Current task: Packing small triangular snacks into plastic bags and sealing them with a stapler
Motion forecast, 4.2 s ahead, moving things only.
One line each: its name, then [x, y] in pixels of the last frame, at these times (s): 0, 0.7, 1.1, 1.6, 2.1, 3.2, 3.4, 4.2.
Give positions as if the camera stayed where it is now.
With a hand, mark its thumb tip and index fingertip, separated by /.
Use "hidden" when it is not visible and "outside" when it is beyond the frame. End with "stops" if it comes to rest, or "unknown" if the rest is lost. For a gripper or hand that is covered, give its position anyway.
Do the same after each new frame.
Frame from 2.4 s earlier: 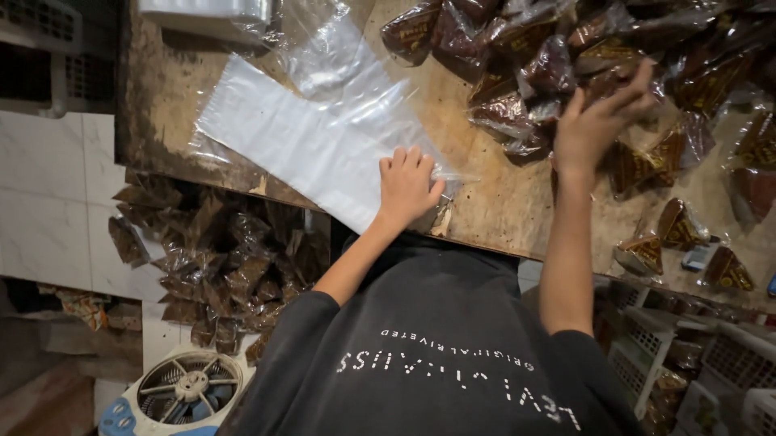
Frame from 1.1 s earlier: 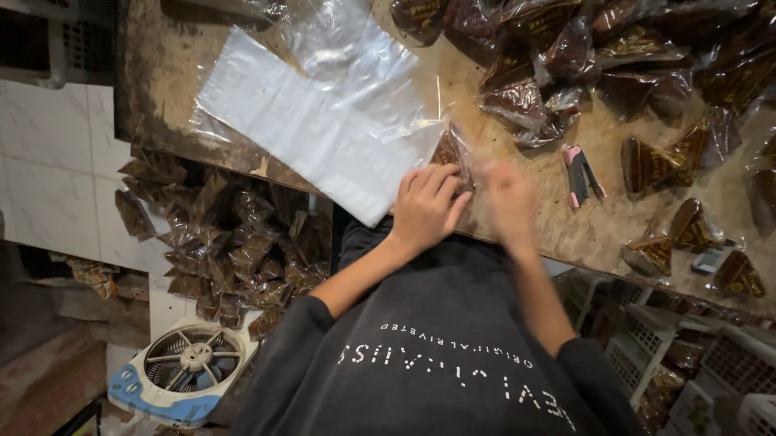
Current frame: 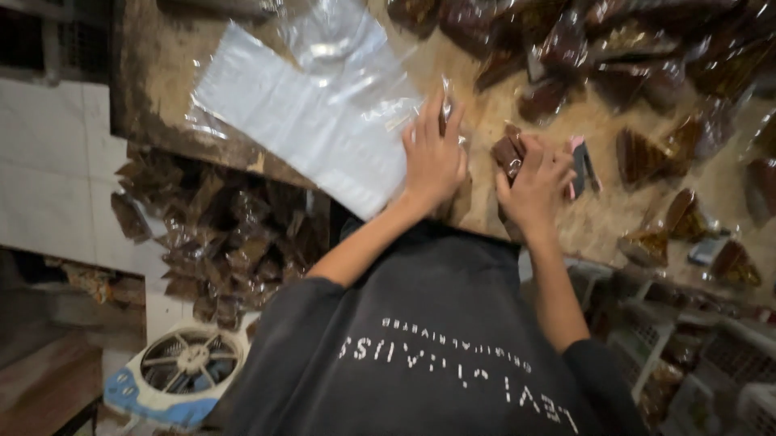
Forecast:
clear plastic bag: [394, 107] [404, 99] [410, 97] [412, 97] [419, 106] [413, 113] [405, 115] [412, 108]
brown triangular snack packet: [446, 127] [422, 130] [419, 117] [427, 111] [431, 94] [409, 110] [397, 116] [406, 100]
brown triangular snack packet: [512, 151] [466, 142] [464, 137] [461, 129] [459, 121] [437, 116] hidden hidden
brown triangular snack packet: [543, 99] [543, 99] [559, 83] [551, 90] [464, 170] hidden hidden hidden
brown triangular snack packet: hidden hidden hidden [521, 79] [521, 79] [521, 79] [512, 90] [524, 135]
left hand: [463, 154]/[461, 111] [452, 168]/[464, 124] [513, 130]/[498, 102] [482, 151]/[494, 118] [463, 177]/[466, 165] [481, 184]/[468, 171] [470, 105]/[479, 80] [472, 160]/[472, 118]
right hand: [491, 171]/[513, 146] [477, 161]/[477, 126] [514, 126]/[532, 106] [530, 105]/[562, 92] [467, 191]/[461, 158] [476, 170]/[487, 150] [523, 103]/[528, 93] [501, 163]/[537, 131]

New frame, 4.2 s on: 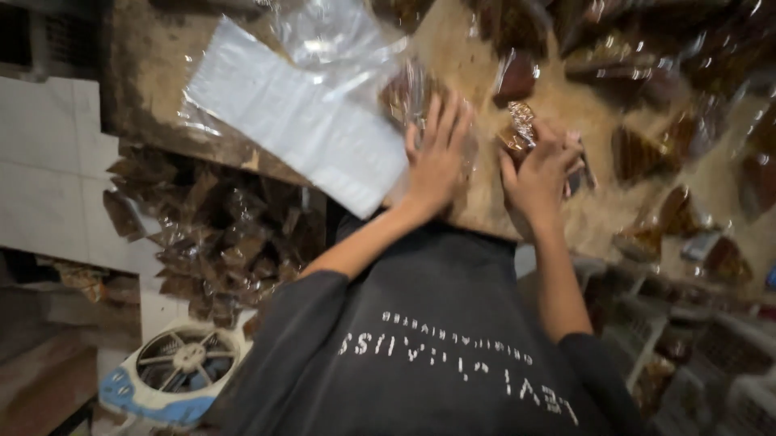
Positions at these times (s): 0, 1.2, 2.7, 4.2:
clear plastic bag: [406, 103] [422, 81] [443, 88] [484, 181]
brown triangular snack packet: [400, 94] [397, 36] [398, 50] hidden
brown triangular snack packet: hidden [422, 90] [437, 94] hidden
brown triangular snack packet: [519, 131] [453, 100] [473, 93] hidden
brown triangular snack packet: [518, 75] [537, 57] [494, 115] hidden
left hand: [467, 155]/[467, 113] [490, 148]/[477, 127] [485, 163]/[484, 158] [487, 170]/[490, 174]
right hand: [496, 159]/[532, 126] [484, 94]/[505, 77] [495, 158]/[496, 143] [572, 177]/[559, 208]

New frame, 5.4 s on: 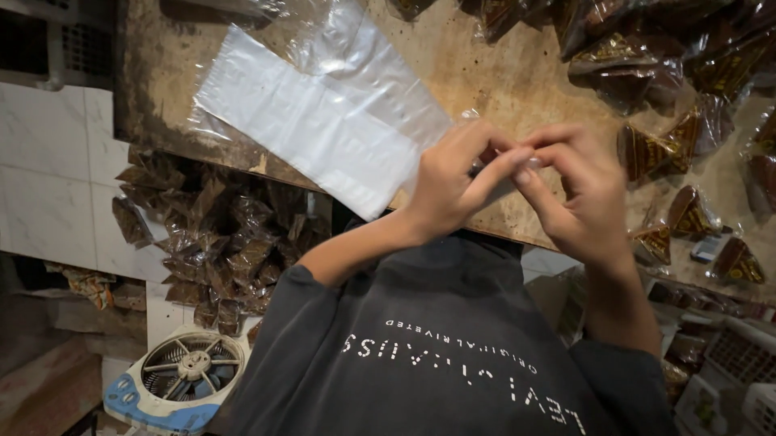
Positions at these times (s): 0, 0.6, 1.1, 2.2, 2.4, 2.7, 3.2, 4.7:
pink and black stapler: hidden [575, 162] [578, 129] [555, 176] stops
clear plastic bag: [503, 170] [495, 149] [498, 168] hidden hidden hidden hidden hidden
clear plastic bag: [382, 79] [382, 79] [382, 79] [382, 79] [382, 79] [382, 79] [404, 76] [383, 103]
bunch of brown snack packets: hidden hidden hidden hidden outside outside [548, 71] [491, 62]
left hand: [523, 156]/[517, 157] [506, 141]/[501, 121] [510, 144]/[498, 134] [435, 139]/[419, 95] [456, 153]/[444, 108] [458, 140]/[445, 96] [455, 122]/[429, 124] [432, 162]/[420, 159]
right hand: [515, 167]/[521, 163] [568, 158]/[580, 152] [612, 122]/[563, 110] outside outside outside [539, 120]/[540, 119] [459, 147]/[502, 110]

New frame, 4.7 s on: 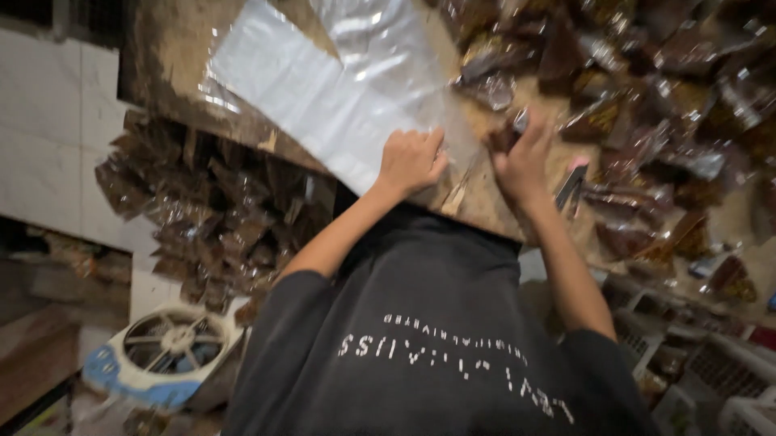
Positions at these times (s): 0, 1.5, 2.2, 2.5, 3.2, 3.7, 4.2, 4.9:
clear plastic bag: [406, 85] [426, 69] [417, 64] [417, 64] [417, 64] [417, 64] [416, 76] [421, 87]
brown triangular snack packet: [507, 133] [461, 149] [453, 158] [453, 158] [453, 158] [453, 158] hidden hidden
brown triangular snack packet: [487, 87] [487, 87] [486, 91] [463, 88] [457, 115] [456, 103] [448, 129] [441, 115]
brown triangular snack packet: hidden [602, 118] [537, 108] [535, 134] [635, 86] hidden hidden hidden
brown triangular snack packet: hidden hidden hidden hidden hidden hidden [521, 133] [496, 144]
left hand: [447, 153]/[434, 149] [486, 147]/[484, 131] [478, 111]/[480, 93] [448, 101]/[444, 98] [440, 120]/[435, 130] [438, 117]/[438, 123] [480, 168]/[468, 117] [463, 145]/[461, 94]
right hand: [476, 140]/[525, 105] [570, 128]/[590, 131] [516, 119]/[563, 92] [496, 150]/[547, 119] [713, 66]/[677, 48] [685, 35]/[717, 16] [494, 145]/[518, 112] [502, 158]/[514, 125]

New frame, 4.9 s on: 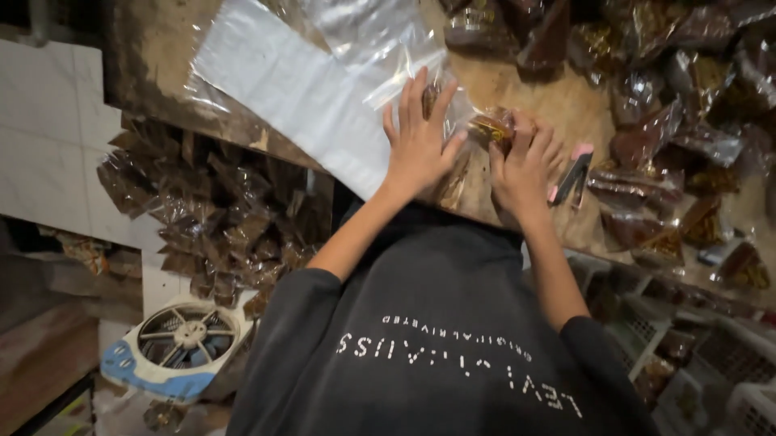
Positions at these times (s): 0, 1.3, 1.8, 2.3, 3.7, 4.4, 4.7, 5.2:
clear plastic bag: [406, 73] [409, 76] [403, 75] [402, 58] [413, 70] [422, 86] [402, 67] [416, 72]
brown triangular snack packet: [432, 99] [436, 110] [405, 77] hidden [405, 77] [397, 77] [393, 78] [388, 66]
brown triangular snack packet: [491, 128] [468, 129] hidden hidden [442, 72] [436, 71] [433, 71] [429, 71]
brown triangular snack packet: [546, 42] [546, 42] [546, 42] [545, 28] [463, 99] [435, 114] hidden hidden
brown triangular snack packet: hidden hidden hidden hidden [583, 43] [569, 42] [520, 85] [503, 125]
left hand: [456, 130]/[452, 76] [455, 156]/[471, 107] [435, 105]/[429, 107] [464, 94]/[465, 67] [466, 141]/[463, 137] [461, 6]/outside [475, 79]/[477, 58] [490, 156]/[483, 107]
right hand: [498, 142]/[510, 107] [466, 150]/[471, 114] [475, 132]/[467, 125] [519, 79]/[529, 81] [475, 125]/[476, 105] [549, 49]/[590, 26] [497, 95]/[522, 60] [484, 144]/[515, 112]

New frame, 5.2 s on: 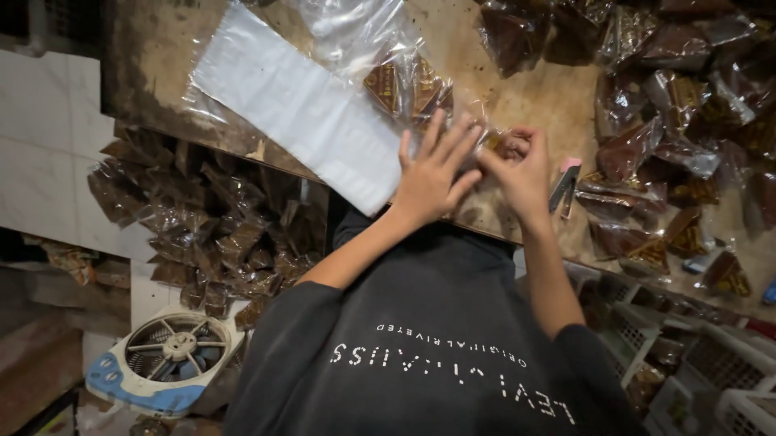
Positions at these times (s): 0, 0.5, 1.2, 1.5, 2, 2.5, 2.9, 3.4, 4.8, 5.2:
clear plastic bag: [412, 91] [403, 76] [393, 56] [394, 72] [407, 70] [421, 86] [411, 87] [432, 111] [424, 120] [510, 186]
brown triangular snack packet: [386, 85] [371, 29] [362, 16] [361, 22] [364, 11] [383, 51] [371, 45] [389, 71] [369, 102] hidden
brown triangular snack packet: [424, 91] [402, 32] [395, 20] [392, 29] [392, 21] [417, 55] [404, 49] [419, 84] hidden hidden
brown triangular snack packet: [495, 143] [418, 85] [423, 83] [425, 82] [428, 80] hidden hidden hidden hidden hidden
brown triangular snack packet: hidden hidden [559, 37] [558, 78] [531, 122] [545, 136] [451, 194] [458, 150] hidden hidden
left hand: [483, 173]/[476, 126] [411, 124]/[412, 112] [490, 132]/[478, 65] [511, 6]/outside [427, 156]/[434, 137] [466, 160]/[466, 156] [461, 170]/[458, 168] [500, 211]/[499, 203] [478, 159]/[465, 84] [493, 208]/[505, 169]
right hand: [477, 161]/[506, 132] [464, 163]/[465, 152] [523, 53]/[539, 54] [534, 69]/[534, 69] [504, 142]/[541, 110] [516, 157]/[554, 130] [452, 188]/[454, 173] [472, 164]/[482, 154] [513, 130]/[491, 115] [674, 176]/[683, 127]

